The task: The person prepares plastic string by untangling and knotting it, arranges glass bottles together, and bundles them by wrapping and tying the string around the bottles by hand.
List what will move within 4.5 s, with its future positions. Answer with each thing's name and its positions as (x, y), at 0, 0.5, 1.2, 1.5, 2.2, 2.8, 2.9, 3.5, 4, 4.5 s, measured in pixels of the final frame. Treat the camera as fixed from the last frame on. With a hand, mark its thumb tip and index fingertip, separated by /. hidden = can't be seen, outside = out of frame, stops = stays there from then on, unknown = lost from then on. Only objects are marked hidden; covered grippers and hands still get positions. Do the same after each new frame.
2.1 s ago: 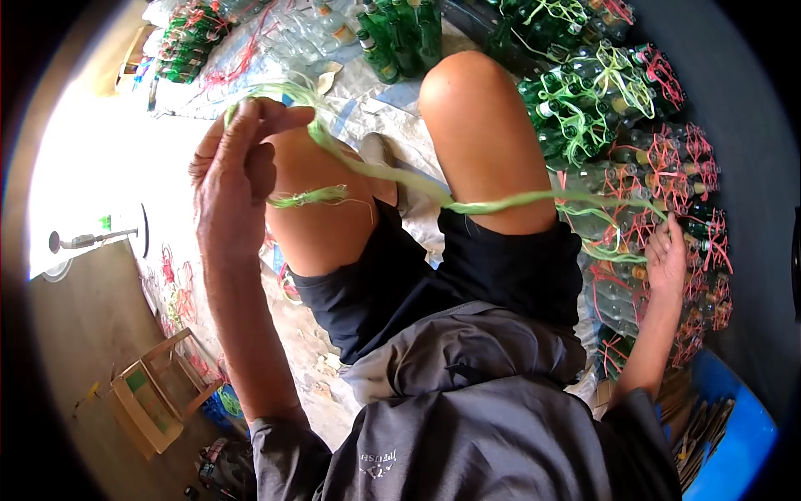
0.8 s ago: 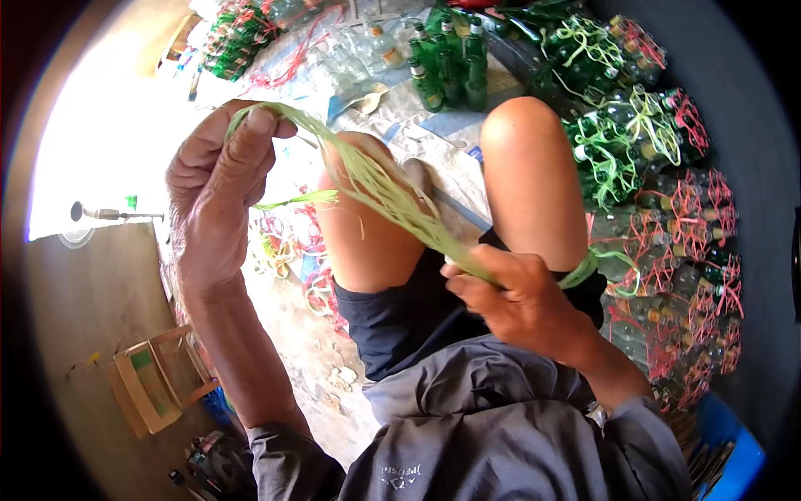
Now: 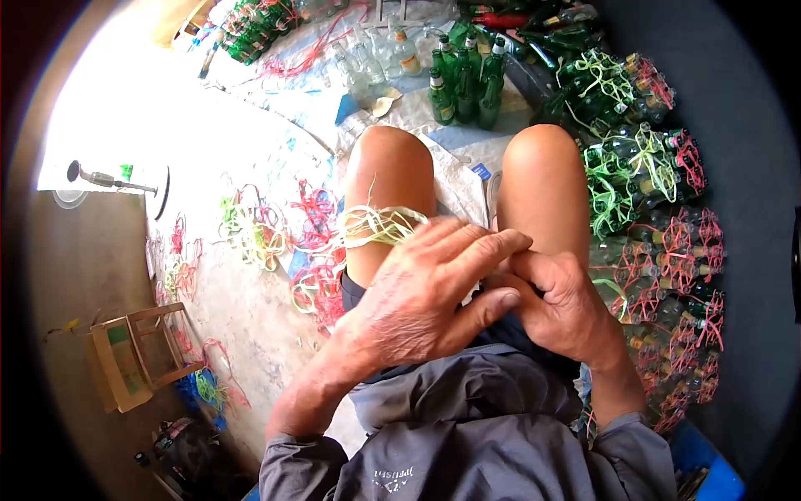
light green plastic string: (398, 225) (492, 283) (471, 266) (486, 267) (457, 292) (456, 295) (466, 283) (551, 228) (536, 163) (521, 115)
left hand: (509, 298)/(515, 241) (445, 297)/(431, 297) (382, 267)/(380, 266) (370, 259)/(367, 261) (427, 297)/(404, 298) (381, 291)/(375, 291) (393, 280)/(385, 279) (439, 212)/(436, 209) (437, 118)/(429, 123) (425, 80)/(421, 90)
right hand: (494, 280)/(496, 280) (534, 283)/(535, 293) (554, 271)/(553, 283) (586, 279)/(584, 292) (465, 310)/(472, 310) (516, 312)/(522, 315) (530, 301)/(535, 305) (626, 250)/(620, 256) (613, 215)/(608, 227) (599, 153)/(592, 170)

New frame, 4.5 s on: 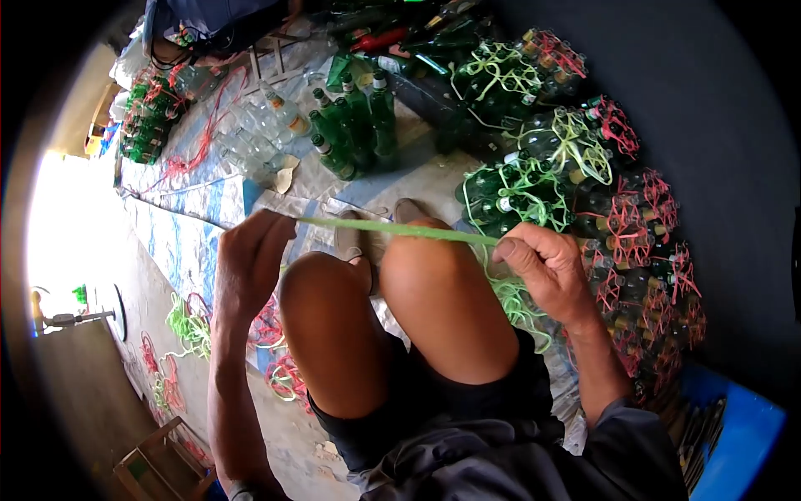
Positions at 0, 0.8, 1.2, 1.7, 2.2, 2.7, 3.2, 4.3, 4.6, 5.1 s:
light green plastic string: (398, 229) (340, 72) (346, 66) (411, 131) (408, 138) (403, 140) (400, 179) (400, 177) (402, 177) (413, 187)
left hand: (283, 224)/(285, 230) (279, 80)/(277, 91) (298, 78)/(296, 84) (313, 112)/(310, 121) (320, 129)/(317, 138) (327, 140)/(328, 136) (327, 141)/(329, 141) (321, 147)/(328, 154) (323, 153)/(330, 160) (324, 169)/(328, 172)
right hand: (504, 241)/(500, 258) (408, 69)/(407, 83) (394, 59)/(393, 67) (393, 87)/(392, 93) (393, 101)/(392, 109) (397, 108)/(394, 111) (396, 110)/(392, 112) (396, 126)/(391, 124) (401, 132)/(397, 128) (403, 149)/(401, 146)

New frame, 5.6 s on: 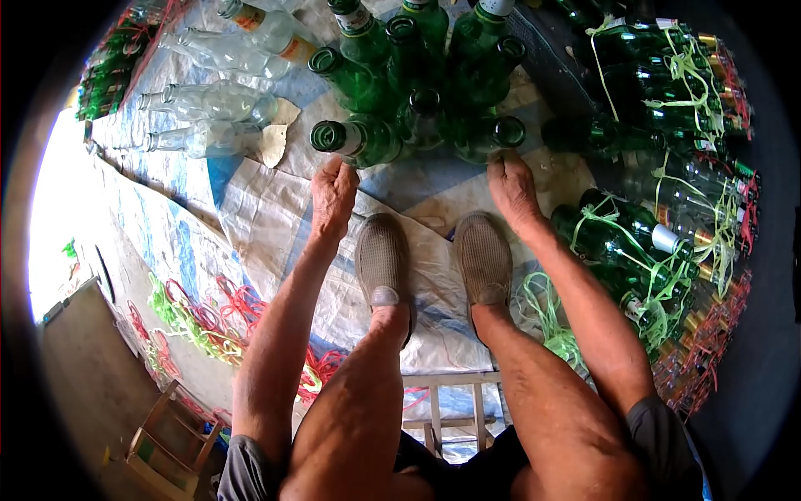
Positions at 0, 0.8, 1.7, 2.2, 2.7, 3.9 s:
light green plastic string: (536, 288) (375, 179) (465, 191) (461, 191) (486, 183) (454, 203)
left hand: (351, 155)/(360, 174) (385, 190)/(394, 201) (410, 195)/(425, 203) (394, 185)/(409, 189) (393, 203)/(404, 215) (417, 194)/(429, 211)
right hand: (491, 153)/(494, 154) (475, 172)/(481, 170) (429, 222)/(427, 223) (430, 221)/(429, 228) (459, 199)/(463, 205) (425, 257)/(430, 253)

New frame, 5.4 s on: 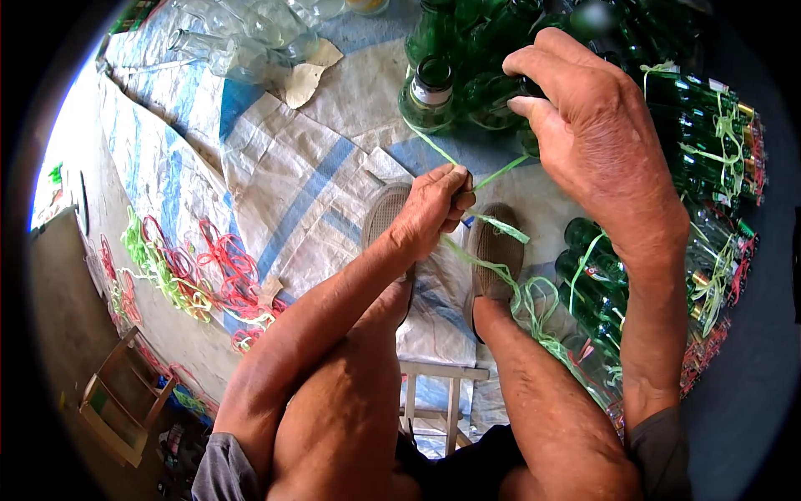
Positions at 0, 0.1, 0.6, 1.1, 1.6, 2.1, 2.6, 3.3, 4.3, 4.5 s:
green glass bottle: (492, 100) (494, 102) (496, 103) (495, 105) (492, 110) (492, 118) stops
green glass bottle with white neck label: (572, 31) (572, 31) (572, 31) (572, 31) (572, 31) (572, 31) (572, 31) (572, 31) outside (516, 2)
right hand: (530, 99)/(516, 61) (532, 100)/(516, 64) (536, 108)/(521, 72) (530, 110)/(526, 88) (527, 116)/(525, 96) (541, 120)/(524, 102) (548, 111)/(527, 68) (524, 28)/(525, 3) outside outside

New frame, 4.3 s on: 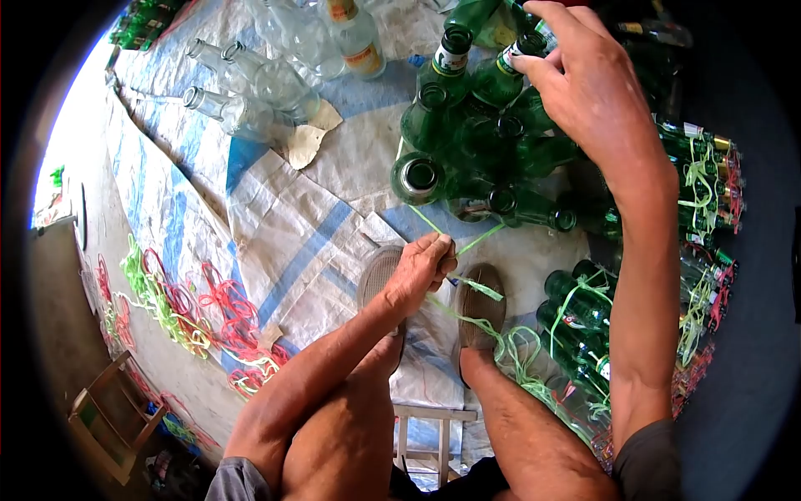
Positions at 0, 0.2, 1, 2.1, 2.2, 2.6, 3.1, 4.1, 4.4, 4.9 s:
light green plastic string: (468, 247) (469, 246) (470, 246) (467, 253) (467, 256) (481, 275) (493, 276) (489, 265) (492, 269) (496, 263)
green glass bottle with white neck label: (502, 75) (501, 77) (503, 82) (537, 106) (537, 106) (537, 106) (537, 106) hidden hidden hidden
left hand: (446, 237)/(448, 254) (447, 237)/(447, 255) (448, 238)/(446, 257) (445, 240)/(449, 260) (444, 240)/(449, 260) (444, 241)/(447, 259) (449, 263)/(449, 282) (484, 256)/(488, 270) (488, 247)/(496, 261) (473, 234)/(481, 241)
right hand: (530, 46)/(533, 18) (513, 54)/(519, 27) (521, 68)/(525, 49) (474, 242)/(461, 252) (477, 243)/(464, 254) (492, 256)/(484, 265) (520, 244)/(505, 253) (502, 260)/(494, 269) (502, 271)/(494, 272) (502, 269)/(498, 278)

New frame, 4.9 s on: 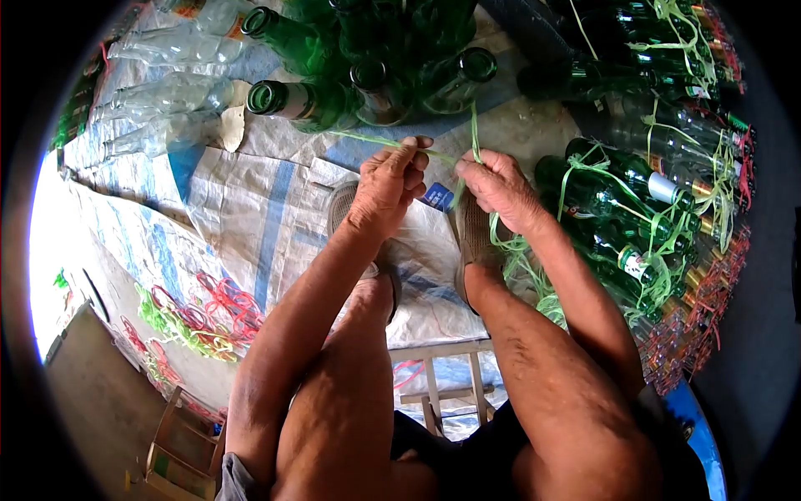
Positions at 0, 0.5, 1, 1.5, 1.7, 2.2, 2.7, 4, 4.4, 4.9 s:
light green plastic string: (453, 163) (466, 157) (472, 148) (458, 138) (451, 130) (460, 127) (468, 131) (461, 121) stops
left hand: (411, 139)/(428, 144) (416, 132)/(434, 138) (433, 123)/(452, 130) (438, 121)/(451, 127) (439, 122)/(453, 127) (447, 120)/(453, 139) (456, 130)/(455, 126) (464, 123)/(466, 127) (464, 119)/(465, 128) (461, 119)/(457, 129)
right hand: (462, 167)/(463, 180) (490, 153)/(489, 164) (467, 174)/(463, 186) (448, 191)/(436, 206) (474, 142)/(450, 153) (487, 119)/(481, 125) (489, 129)/(487, 139) (478, 114)/(470, 120) (475, 112)/(470, 118) (477, 121)/(465, 118)

